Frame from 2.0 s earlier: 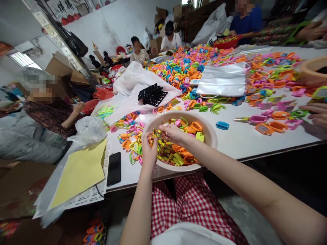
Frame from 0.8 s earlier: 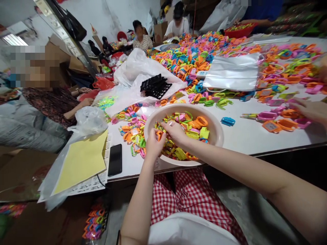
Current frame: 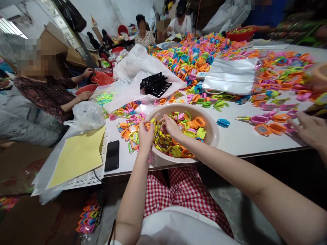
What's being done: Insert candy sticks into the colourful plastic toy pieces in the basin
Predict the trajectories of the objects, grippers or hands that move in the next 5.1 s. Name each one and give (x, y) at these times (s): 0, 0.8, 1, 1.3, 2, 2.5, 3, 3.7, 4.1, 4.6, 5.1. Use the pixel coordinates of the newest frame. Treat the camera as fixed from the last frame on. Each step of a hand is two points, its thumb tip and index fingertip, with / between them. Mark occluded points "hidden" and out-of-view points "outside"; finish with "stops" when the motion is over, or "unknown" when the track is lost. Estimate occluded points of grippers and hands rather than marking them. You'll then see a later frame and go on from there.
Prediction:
orange plastic toy piece: hidden hidden hidden hidden (155, 129) (155, 130) (156, 131) (156, 137) (157, 135) stops
yellow wrapped candy stick: hidden hidden hidden hidden (165, 123) (157, 126) stops
left hand: (152, 123)/(149, 123) (164, 134)/(165, 130) (165, 134)/(165, 132) (164, 134)/(164, 132) (159, 134)/(153, 125) (159, 130)/(155, 128) (161, 131)/(157, 130) (161, 134)/(163, 132) (164, 133)/(163, 132) (164, 133)/(164, 129) (162, 134)/(163, 133)
right hand: (161, 114)/(160, 124) (178, 127)/(181, 124) (176, 133)/(180, 125) (177, 131)/(180, 127) (164, 109)/(164, 120) (155, 121)/(159, 120) (154, 120)/(161, 122) (152, 124)/(159, 125) (153, 120)/(160, 125) (153, 123)/(161, 125) (154, 124)/(160, 125)

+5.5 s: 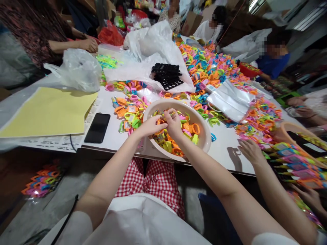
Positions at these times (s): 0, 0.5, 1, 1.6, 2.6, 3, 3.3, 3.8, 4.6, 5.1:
orange plastic toy piece: (160, 122) (136, 103) hidden hidden hidden hidden hidden hidden hidden hidden
orange plastic toy piece: hidden hidden hidden (167, 117) (157, 119) (158, 120) (158, 120) (159, 122) (158, 124) (156, 123)
left hand: (167, 125)/(164, 125) (140, 104)/(136, 99) (167, 127)/(167, 125) (170, 127)/(164, 111) (163, 120)/(159, 117) (162, 121)/(159, 119) (162, 121)/(159, 120) (163, 123)/(162, 123) (163, 125)/(158, 125) (161, 124)/(155, 124)
right hand: (166, 110)/(168, 115) (167, 131)/(166, 130) (176, 123)/(177, 121) (169, 121)/(172, 121) (167, 116)/(169, 113) (168, 117)/(169, 117) (168, 117)/(169, 116) (167, 121)/(168, 119) (164, 122)/(164, 120) (161, 121)/(161, 119)

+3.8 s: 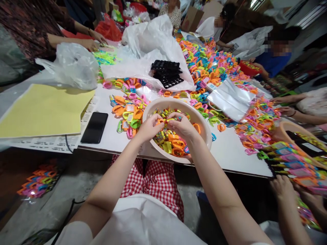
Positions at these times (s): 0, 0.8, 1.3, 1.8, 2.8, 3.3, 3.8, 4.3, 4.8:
orange plastic toy piece: (159, 122) (158, 124) (156, 123) (161, 121) (162, 122) (162, 123) (161, 123) (160, 121) (146, 103)
left hand: (163, 123)/(162, 123) (164, 126)/(158, 125) (161, 124)/(155, 124) (163, 126)/(162, 120) (168, 125)/(164, 123) (168, 127)/(166, 123) (168, 126)/(161, 123) (166, 125)/(160, 122) (153, 104)/(147, 99)
right hand: (167, 122)/(169, 119) (164, 123)/(164, 120) (161, 121)/(162, 119) (169, 116)/(169, 121) (170, 122)/(168, 118) (170, 124)/(167, 120) (167, 122)/(168, 119) (165, 120)/(166, 117) (164, 119)/(162, 117)

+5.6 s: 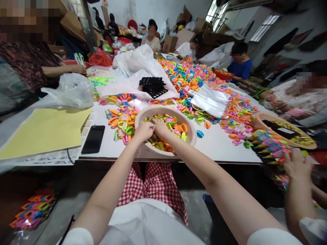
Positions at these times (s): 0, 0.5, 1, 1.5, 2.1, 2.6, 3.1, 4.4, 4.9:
pink plastic toy piece: hidden hidden hidden (151, 122) (150, 122) (149, 125) (149, 124) (147, 124) (130, 110)
yellow wrapped candy stick: hidden hidden hidden (156, 118) (157, 116) (157, 118) (155, 119) (150, 118) (134, 105)
left hand: (151, 130)/(152, 134) (150, 131)/(150, 134) (149, 124)/(152, 122) (151, 119)/(151, 121) (148, 128)/(152, 118) (154, 126)/(153, 122) (156, 126)/(153, 124) (153, 123)/(150, 125) (135, 110)/(131, 106)
right hand: (153, 127)/(152, 128) (167, 119)/(170, 120) (162, 116)/(164, 117) (156, 117)/(155, 119) (157, 116)/(156, 116) (156, 114)/(159, 119) (154, 115)/(157, 123) (150, 117)/(155, 121) (149, 136)/(151, 135)

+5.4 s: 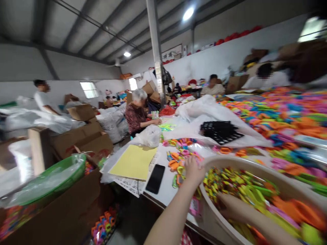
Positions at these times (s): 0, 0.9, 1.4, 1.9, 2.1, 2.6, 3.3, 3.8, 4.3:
lime green plastic toy piece: hidden hidden hidden (212, 171) (212, 172) (212, 173) (222, 176) (220, 178) (220, 179)
yellow wrapped candy stick: hidden hidden hidden hidden (229, 174) (230, 177) (236, 178) (236, 177) (232, 178)
left hand: (204, 168)/(198, 157) (219, 183)/(219, 182) (219, 166)/(227, 175) (216, 169)/(217, 171) (220, 174)/(213, 166) (216, 170)/(211, 170) (230, 181)/(227, 169) (229, 186)/(228, 176) (229, 186)/(225, 176)

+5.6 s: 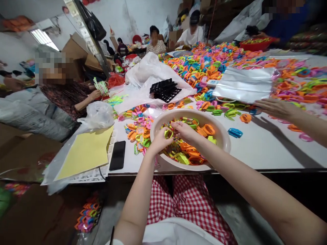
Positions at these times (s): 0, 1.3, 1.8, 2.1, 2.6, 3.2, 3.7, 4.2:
left hand: (173, 138)/(173, 132) (173, 138)/(171, 137) (175, 139)/(174, 135) (178, 142)/(175, 135) (176, 141)/(168, 123) (175, 140)/(169, 124) (175, 134)/(174, 132) (175, 133)/(174, 133)
right hand: (170, 123)/(172, 128) (168, 128)/(171, 130) (168, 128)/(171, 131) (170, 126)/(175, 135) (171, 128)/(173, 135) (171, 128)/(174, 136) (171, 122)/(178, 131) (174, 120)/(180, 127)

